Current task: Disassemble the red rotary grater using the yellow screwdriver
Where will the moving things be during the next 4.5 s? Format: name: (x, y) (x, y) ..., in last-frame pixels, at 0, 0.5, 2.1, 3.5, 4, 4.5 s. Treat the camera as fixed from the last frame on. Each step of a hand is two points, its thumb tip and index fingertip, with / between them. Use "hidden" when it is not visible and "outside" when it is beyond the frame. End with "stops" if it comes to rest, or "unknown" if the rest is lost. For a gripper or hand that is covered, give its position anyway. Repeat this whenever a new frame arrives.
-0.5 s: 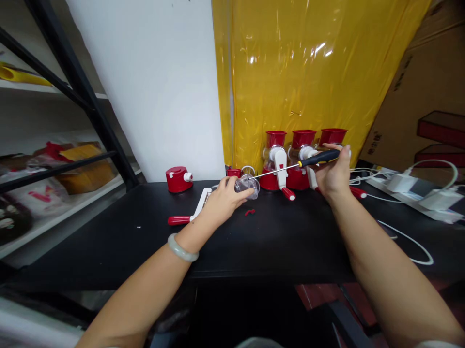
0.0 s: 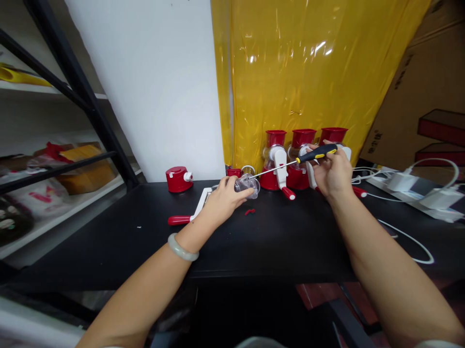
yellow and black screwdriver: (305, 158) (306, 155) (307, 162) (306, 164) (303, 161) (321, 175)
clear plastic grater housing: (247, 187) (248, 186) (246, 185) (245, 186) (244, 184) (238, 180)
left hand: (244, 198)/(252, 189) (244, 199)/(252, 189) (243, 197)/(250, 187) (242, 198)/(249, 188) (240, 196)/(248, 186) (233, 190)/(245, 185)
right hand: (329, 146)/(327, 145) (329, 147)/(333, 142) (331, 147)/(332, 151) (331, 145)/(326, 150) (322, 150)/(323, 150) (337, 166)/(337, 168)

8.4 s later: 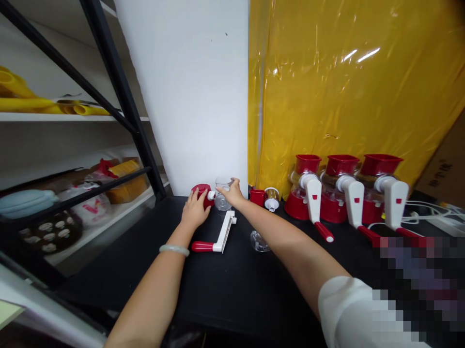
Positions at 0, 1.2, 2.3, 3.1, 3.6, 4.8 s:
clear plastic mounting plate: (259, 242) (250, 241) (223, 227) (223, 227) (224, 224) (222, 218)
white crank handle with red grip: (222, 240) (209, 232) (197, 223) (185, 230) (193, 226) (193, 226)
left hand: (208, 206)/(205, 190) (210, 237)/(203, 233) (203, 224)/(194, 222) (214, 221)/(211, 210) (219, 227)/(225, 223) (305, 197)/(298, 176)
right hand: (215, 188)/(230, 177) (248, 252)/(243, 241) (221, 199)/(231, 179) (221, 203)/(233, 183) (298, 178)/(296, 159) (300, 165)/(308, 159)

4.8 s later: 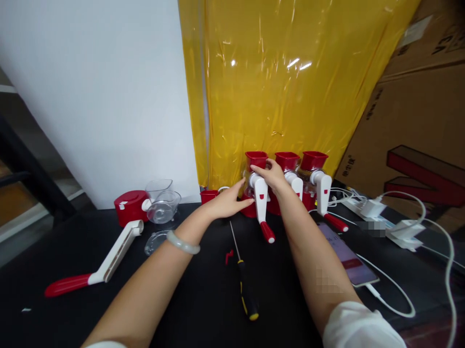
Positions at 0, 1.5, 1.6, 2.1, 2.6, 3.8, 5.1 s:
red rotary grater: (256, 191) (257, 213) (257, 214) (261, 216) (258, 217) (256, 220) (256, 221)
red food pusher: (256, 159) (258, 179) (259, 180) (264, 185) (259, 185) (216, 154) (208, 209)
left hand: (255, 201)/(250, 178) (245, 205)/(249, 186) (246, 208)/(250, 188) (251, 215)/(255, 188) (249, 219)/(250, 191) (236, 171)/(206, 133) (222, 212)/(207, 203)
right hand: (250, 166)/(259, 159) (264, 191)/(253, 162) (266, 193)/(254, 163) (274, 199)/(257, 164) (272, 189)/(259, 157) (247, 189)/(233, 150) (231, 185)/(234, 171)

